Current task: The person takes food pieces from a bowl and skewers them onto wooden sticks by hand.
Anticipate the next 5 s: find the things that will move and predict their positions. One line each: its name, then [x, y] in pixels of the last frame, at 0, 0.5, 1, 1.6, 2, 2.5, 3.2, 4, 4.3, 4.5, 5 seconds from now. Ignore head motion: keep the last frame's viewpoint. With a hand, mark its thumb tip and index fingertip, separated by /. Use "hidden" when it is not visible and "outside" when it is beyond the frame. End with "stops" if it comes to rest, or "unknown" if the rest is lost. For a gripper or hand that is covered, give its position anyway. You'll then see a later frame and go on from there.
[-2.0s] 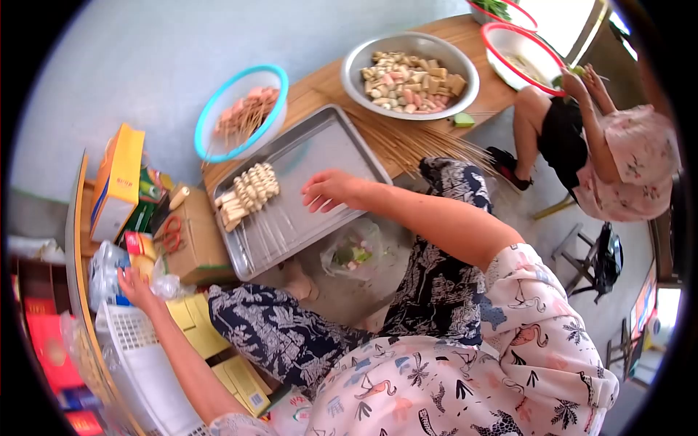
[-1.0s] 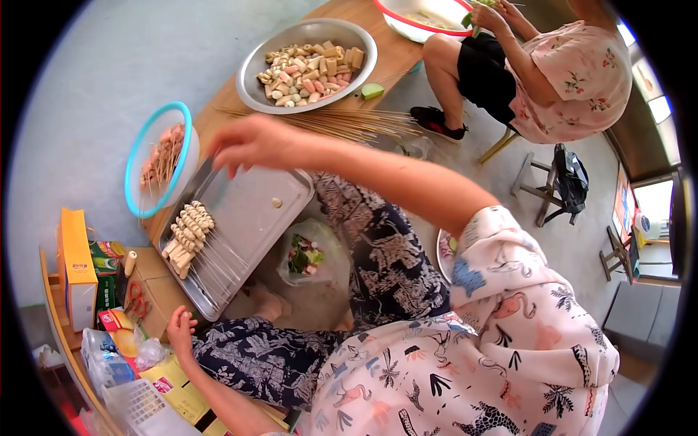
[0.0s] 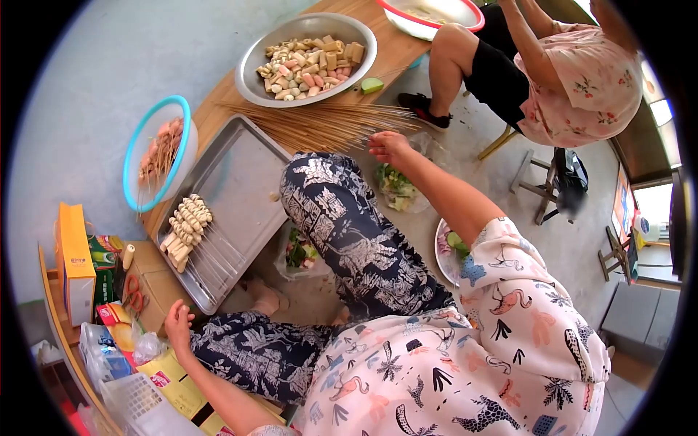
thin wooden skewer: hidden [393, 156] [277, 257] [158, 330] [162, 326] hidden hidden hidden hidden hidden [196, 293]
left hand: [183, 307]/[181, 301] [177, 302]/[173, 294] [184, 277]/[188, 252] [144, 320]/[143, 303] [150, 324]/[149, 310] [151, 328]/[150, 314] [152, 325]/[152, 312] [152, 319]/[152, 307] [153, 316]/[154, 304] [152, 316]/[153, 304] [174, 276]/[180, 264]
right hand: [371, 135]/[370, 137] [422, 172]/[419, 178] [310, 268]/[314, 277] [237, 281]/[243, 288] [252, 125]/[250, 129] [329, 49]/[323, 50] [311, 77]/[311, 73] [298, 95]/[307, 89] [304, 95]/[310, 90] [296, 80]/[301, 84] [215, 137]/[212, 137]

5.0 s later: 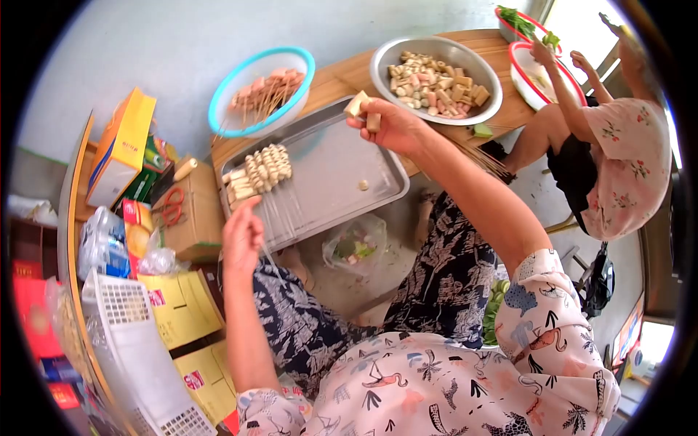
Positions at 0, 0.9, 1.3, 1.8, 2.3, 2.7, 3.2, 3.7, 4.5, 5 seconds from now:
thin wooden skewer: [260, 234] [309, 214] [309, 216] [311, 216] [313, 216] [313, 215] [310, 215] [304, 215] hidden hidden
beige tube-shaped food piece: [357, 104] [316, 141] [316, 140] [313, 141] [313, 141] [312, 146] [306, 158] [298, 175] hidden hidden
beige tube-shaped food piece: [373, 122] [332, 156] [331, 152] [328, 154] [328, 152] [328, 155] [324, 164] [335, 152] [332, 146] [329, 148]
left hand: [246, 207]/[256, 200] [309, 212]/[324, 214] [310, 211]/[324, 213] [313, 210]/[326, 213] [315, 209]/[327, 213] [314, 209]/[327, 212] [312, 208]/[325, 211] [304, 207]/[316, 208] unknown
right hand: [364, 105]/[357, 104] [321, 141]/[320, 137] [327, 132]/[316, 137] [324, 135]/[316, 136] [326, 132]/[316, 134] [325, 134]/[314, 139] [319, 143]/[309, 145] [332, 146]/[327, 141] [334, 138]/[322, 138] [333, 140]/[320, 140]

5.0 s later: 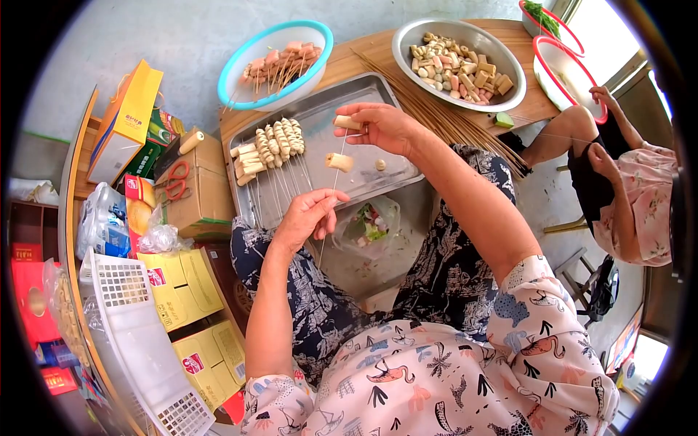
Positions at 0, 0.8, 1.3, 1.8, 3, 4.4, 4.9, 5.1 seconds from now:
beige tube-shaped food piece: hidden hidden [338, 162] [336, 162] [328, 172] stops
beige tube-shaped food piece: [349, 123] [346, 124] [342, 134] [337, 147] [330, 157] stops
beige tube-shaped food piece: hidden hidden hidden hidden hidden [487, 69] [472, 74] [471, 71]
right hand: [354, 115]/[339, 114] [352, 116]/[336, 115] [346, 128]/[336, 120] [339, 143]/[328, 139] [328, 157]/[329, 169] [474, 79]/[481, 72] [464, 80]/[471, 76] [470, 66]/[469, 67]

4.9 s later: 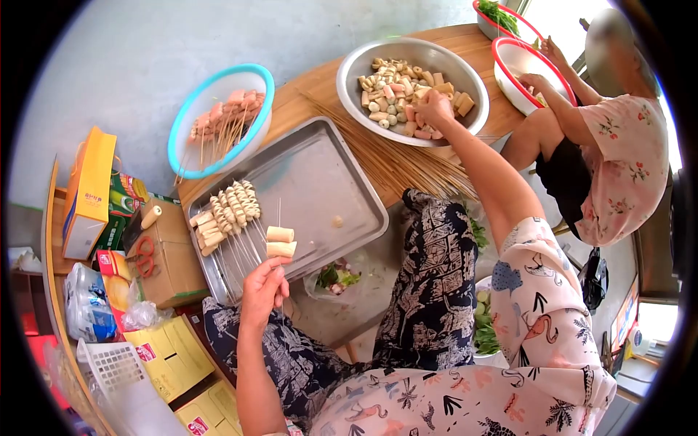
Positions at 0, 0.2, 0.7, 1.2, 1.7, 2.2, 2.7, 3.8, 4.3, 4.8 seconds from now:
beige tube-shaped food piece: [426, 100] [425, 99] [342, 116] [292, 189] [287, 198] [286, 201] [283, 209] [282, 221] [278, 231] [278, 232]
beige tube-shaped food piece: hidden hidden hidden [307, 176] [302, 182] [300, 187] [298, 196] [296, 208] [317, 202] [298, 194]
right hand: [418, 108]/[426, 102] [423, 93]/[422, 94] [348, 112]/[335, 109] [299, 188]/[289, 178] [292, 193]/[284, 187] [291, 197]/[282, 190] [285, 207]/[279, 200] [281, 225]/[282, 202] [299, 199]/[300, 192] [300, 194]/[288, 183]

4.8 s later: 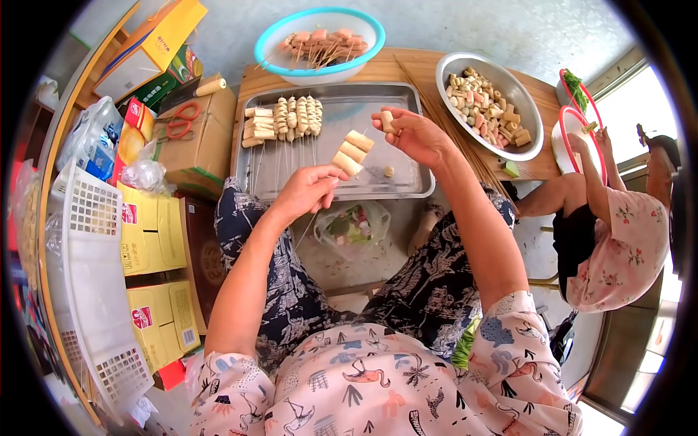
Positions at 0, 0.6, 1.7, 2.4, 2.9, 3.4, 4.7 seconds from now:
beige tube-shaped food piece: [388, 122] [386, 129] [383, 124] [384, 127] [384, 128] [383, 128] [375, 133]
right hand: [393, 122]/[383, 110] [392, 118]/[383, 119] [389, 113]/[376, 110] [387, 115]/[374, 112] [388, 114]/[373, 113] [388, 115]/[371, 113] [379, 122]/[368, 115]

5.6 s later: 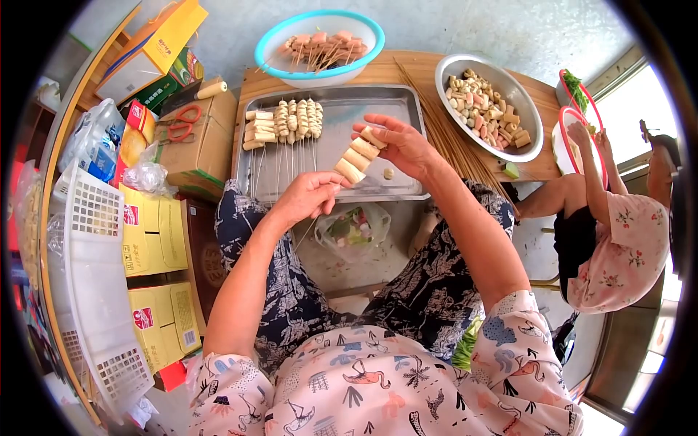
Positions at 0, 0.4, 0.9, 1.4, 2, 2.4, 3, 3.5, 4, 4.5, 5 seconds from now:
thin wooden skewer: [334, 190] [333, 185] [330, 186] [334, 184] [335, 176] [285, 167] [246, 159] [242, 157] [250, 155] stops
beige tube-shaped food piece: [349, 171] [347, 164] [345, 167] [346, 168] [353, 154] [289, 138] [247, 128] stops
beige tube-shaped food piece: [357, 159] [354, 152] [352, 155] [350, 157] [360, 143] [290, 127] [247, 121] stops
beige tube-shaped food piece: [364, 149] [361, 141] [358, 145] [358, 145] [369, 132] [294, 116] [247, 114] [248, 113] [251, 113] stops
beige tube-shaped food piece: [373, 137] [368, 130] [367, 133] [368, 135] [379, 121] [297, 107] [248, 106] [243, 106] [247, 106] [254, 105] [254, 105]
left hand: [339, 187]/[349, 189] [338, 181]/[349, 182] [336, 184]/[346, 185] [337, 182]/[347, 182] [331, 191]/[337, 190] [286, 177]/[293, 175] [247, 156]/[252, 155] [243, 154]/[239, 154] [243, 118]/[242, 109] [243, 119]/[247, 106] [243, 172]/[245, 165]
right hand: [375, 126]/[365, 119] [373, 125]/[362, 123] [362, 140]/[353, 139] [357, 150]/[351, 144] [369, 129]/[361, 129] [387, 124]/[378, 125] [381, 130]/[372, 133] [374, 137]/[366, 139] [369, 140]/[361, 142] [369, 139]/[361, 142] [378, 155]/[377, 150]

